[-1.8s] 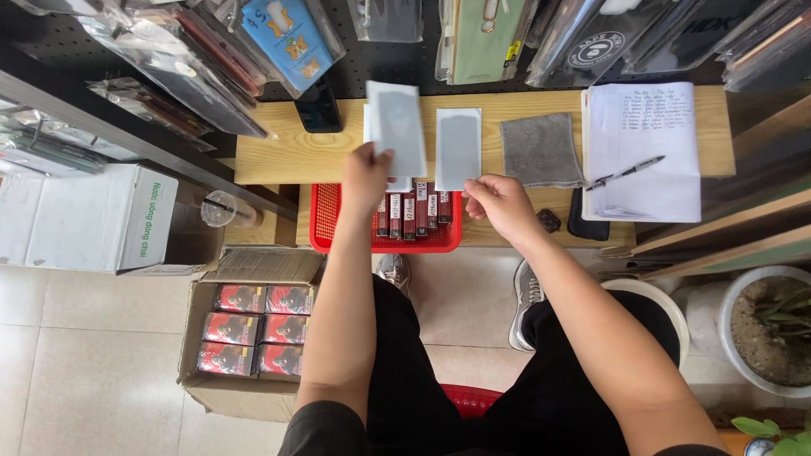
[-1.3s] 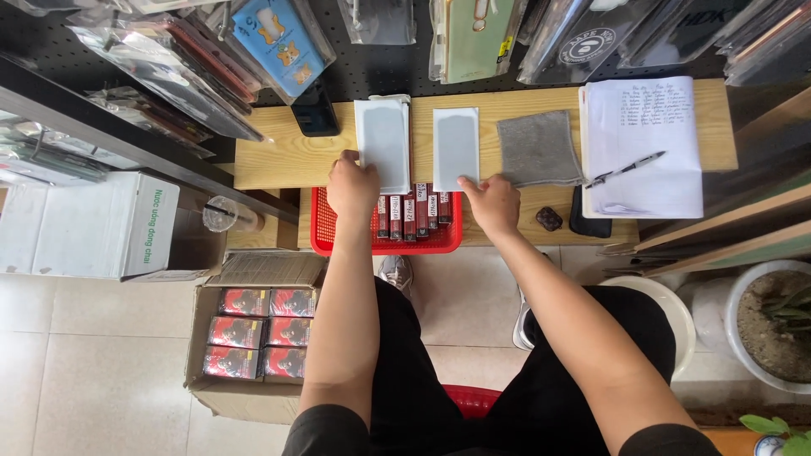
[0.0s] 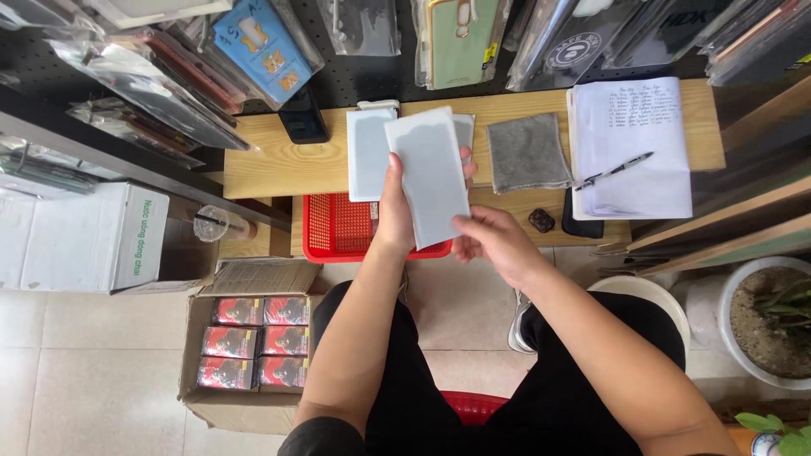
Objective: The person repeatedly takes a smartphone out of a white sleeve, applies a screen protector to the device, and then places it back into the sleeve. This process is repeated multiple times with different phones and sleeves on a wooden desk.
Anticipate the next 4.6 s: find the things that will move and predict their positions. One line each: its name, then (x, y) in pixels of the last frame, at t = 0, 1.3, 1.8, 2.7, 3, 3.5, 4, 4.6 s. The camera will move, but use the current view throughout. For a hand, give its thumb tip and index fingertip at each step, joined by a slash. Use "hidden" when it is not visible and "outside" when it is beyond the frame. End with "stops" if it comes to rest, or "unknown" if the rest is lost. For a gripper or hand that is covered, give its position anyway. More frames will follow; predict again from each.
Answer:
white paper sleeve: (428, 176) (448, 175) (499, 227) (505, 249) (498, 236) (454, 207) (420, 167) (423, 174)
black glass screen protector: hidden hidden (518, 155) (536, 188) (499, 224) (484, 206) (452, 189) (454, 189)
left hand: (393, 146)/(454, 138) (419, 148)/(491, 163) (516, 228)/(528, 196) (501, 207)/(525, 225) (490, 189)/(540, 211) (459, 169)/(515, 188) (421, 158)/(469, 160) (420, 151)/(476, 159)
right hand: (453, 217)/(453, 228) (452, 219)/(451, 224) (558, 133)/(500, 155) (600, 125)/(552, 114) (537, 157)/(504, 150) (507, 192)/(501, 139) (459, 246)/(432, 204) (460, 242)/(435, 201)

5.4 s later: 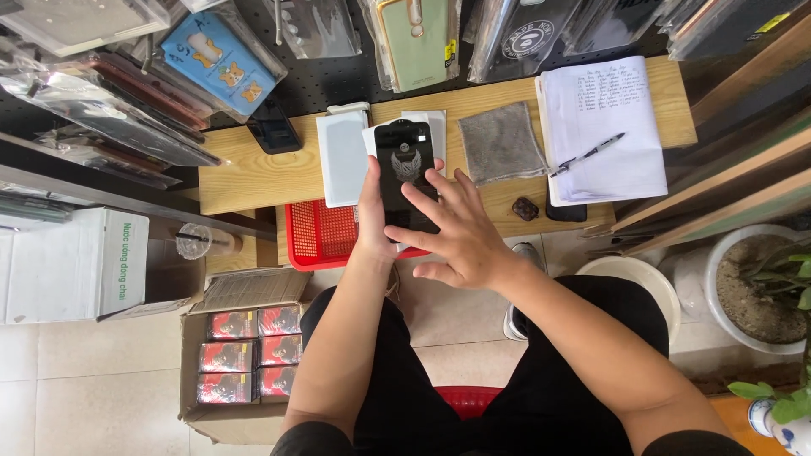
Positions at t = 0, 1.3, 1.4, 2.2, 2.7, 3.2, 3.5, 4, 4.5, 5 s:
white paper sleeve: (375, 158) (414, 168) (408, 164) (369, 153) (356, 177) (368, 181) (361, 178) (370, 179) (360, 155) (418, 175)
black glass screen protector: (408, 181) (439, 200) (437, 199) (404, 184) (366, 172) (377, 171) (369, 171) (378, 172) (394, 175) (431, 182)
left hand: (372, 147)/(431, 151) (418, 168)/(463, 185) (414, 157)/(459, 174) (371, 150)/(423, 142) (321, 152)/(372, 130) (326, 155)/(386, 136) (315, 154)/(371, 131) (330, 152)/(379, 136) (360, 151)/(392, 143) (458, 206)/(411, 121)
right hand: (412, 279)/(383, 235) (469, 182)/(462, 130) (468, 183)/(464, 128) (449, 220)/(428, 169) (431, 262)/(405, 211) (431, 251)/(406, 207) (436, 242)/(418, 191) (417, 263)/(400, 215) (424, 280)/(400, 235) (462, 235)/(432, 189)

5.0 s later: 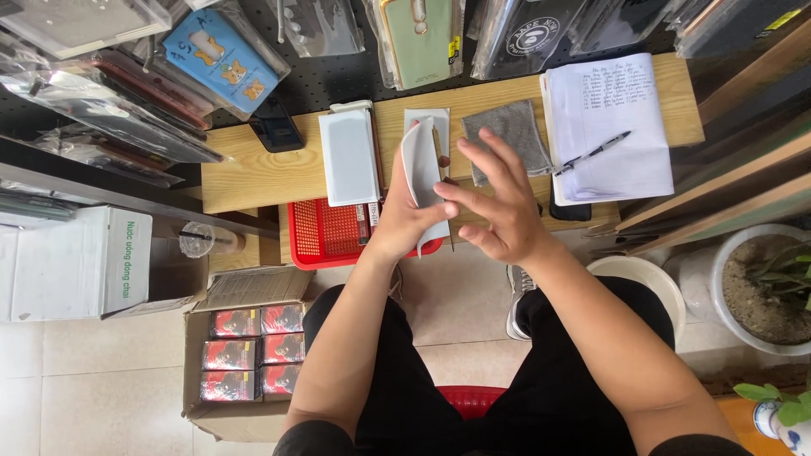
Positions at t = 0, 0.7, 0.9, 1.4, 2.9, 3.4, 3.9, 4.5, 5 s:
white paper sleeve: (421, 175) (445, 176) (430, 171) (433, 169) (433, 171) (428, 169) (443, 173) (401, 178) (400, 176)
black glass screen protector: (434, 182) (489, 192) (506, 188) (497, 203) (491, 201) (491, 196) (460, 180) (438, 183) (438, 184)
left hand: (461, 207)/(413, 120) (468, 203)/(438, 135) (450, 190)/(423, 135) (455, 190)/(431, 138) (456, 179)/(437, 144) (455, 178)/(429, 138) (462, 194)/(450, 151) (402, 174)/(468, 174) (401, 175)/(468, 176)
right hand: (464, 235)/(435, 189) (513, 153)/(502, 116) (543, 141)/(492, 120) (537, 160)/(483, 131) (523, 164)/(485, 132) (526, 149)/(485, 125) (485, 172)/(495, 119) (479, 180)/(461, 169) (479, 183)/(460, 173)

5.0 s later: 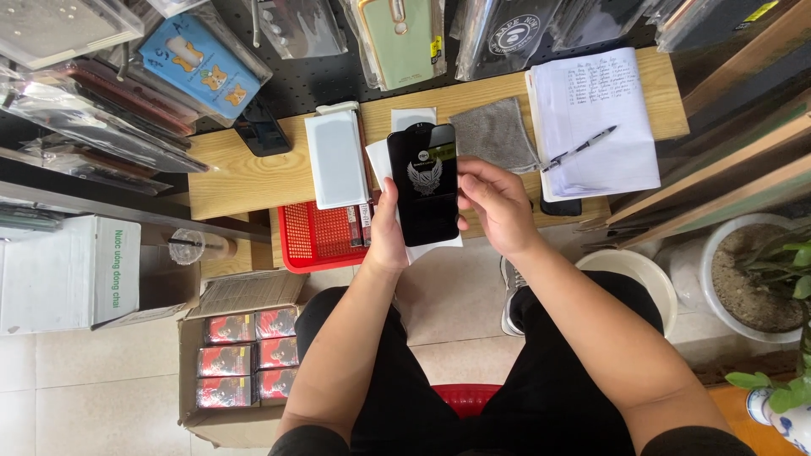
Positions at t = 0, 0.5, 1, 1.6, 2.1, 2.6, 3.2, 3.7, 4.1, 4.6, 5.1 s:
white paper sleeve: (387, 177) (385, 176) (385, 176) (386, 176) (386, 176) (410, 174) (445, 171) (439, 185) (442, 191) (440, 200) (392, 205)
black glass screen protector: (424, 184) (423, 185) (424, 185) (424, 184) (424, 181) (443, 186) (509, 161) (528, 135) (459, 148) hidden hidden
left hand: (387, 176)/(454, 175) (386, 177)/(453, 176) (385, 175)/(455, 177) (386, 166)/(455, 174) (383, 160)/(452, 171) (423, 178)/(445, 170) (435, 179)/(440, 187) (432, 190)/(440, 176) (443, 192)/(441, 190) (445, 184)/(439, 184) (340, 147)/(357, 172)
right hand: (466, 182)/(447, 172) (466, 186)/(448, 176) (465, 187)/(446, 178) (462, 183)/(444, 178) (461, 179)/(442, 177) (460, 179)/(450, 148) (541, 128)/(544, 94) (575, 107)/(567, 93) (459, 173)/(469, 128) (449, 182)/(454, 162) (393, 254)/(405, 270)

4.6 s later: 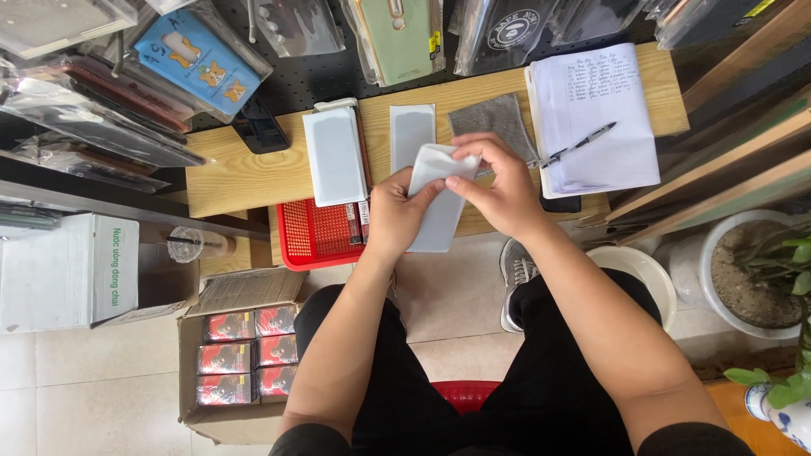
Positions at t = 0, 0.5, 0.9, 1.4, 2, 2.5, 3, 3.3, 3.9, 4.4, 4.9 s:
white paper sleeve: (438, 198) (390, 202) (408, 187) (409, 179) (419, 170) (433, 147) (427, 178) (449, 206) (432, 229) (420, 205) (371, 153)
left hand: (444, 181)/(438, 182) (338, 144)/(355, 169) (290, 138)/(272, 136) (292, 147)/(238, 131) (298, 149)/(230, 138) (302, 156)/(263, 147) (440, 173)/(442, 183) (457, 212)/(451, 218) (434, 183)/(430, 196) (403, 150)/(414, 163) (403, 168)/(341, 117)
right hand: (447, 179)/(453, 159) (392, 252)/(403, 268) (411, 236)/(417, 257) (409, 227)/(413, 246) (409, 216)/(412, 233) (417, 202)/(419, 223) (426, 206)/(428, 220) (455, 165)/(447, 187) (446, 184)/(452, 197) (450, 157)/(448, 157) (394, 196)/(399, 213)

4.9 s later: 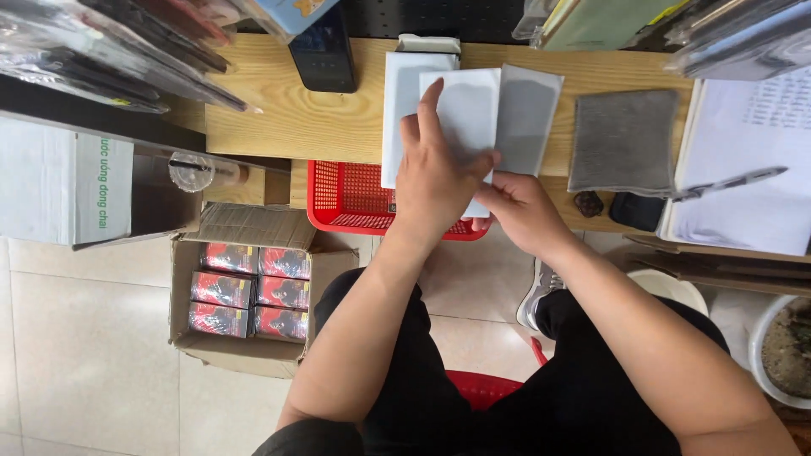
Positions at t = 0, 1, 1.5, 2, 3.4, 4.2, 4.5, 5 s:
white paper sleeve: (464, 137) (415, 111) (408, 121) stops
white paper sleeve: (527, 120) (497, 127) (493, 153) (492, 194) (578, 254) (665, 335) (663, 331) (613, 302)
black glass screen protector: hidden hidden hidden hidden (555, 133) (652, 176) (687, 156) (583, 236)
left hand: (496, 162)/(437, 84) (446, 124)/(400, 91) (469, 117)/(426, 88) (468, 133)/(545, 128) (507, 171)/(585, 205) (580, 271)/(640, 280) (585, 263)/(642, 272) (546, 193)/(632, 236)
right hand: (472, 189)/(472, 209) (495, 167)/(518, 157) (507, 180)/(504, 177) (522, 220)/(507, 225) (611, 181)/(586, 149) (737, 144)/(692, 103) (798, 115)/(767, 79) (655, 186)/(634, 149)

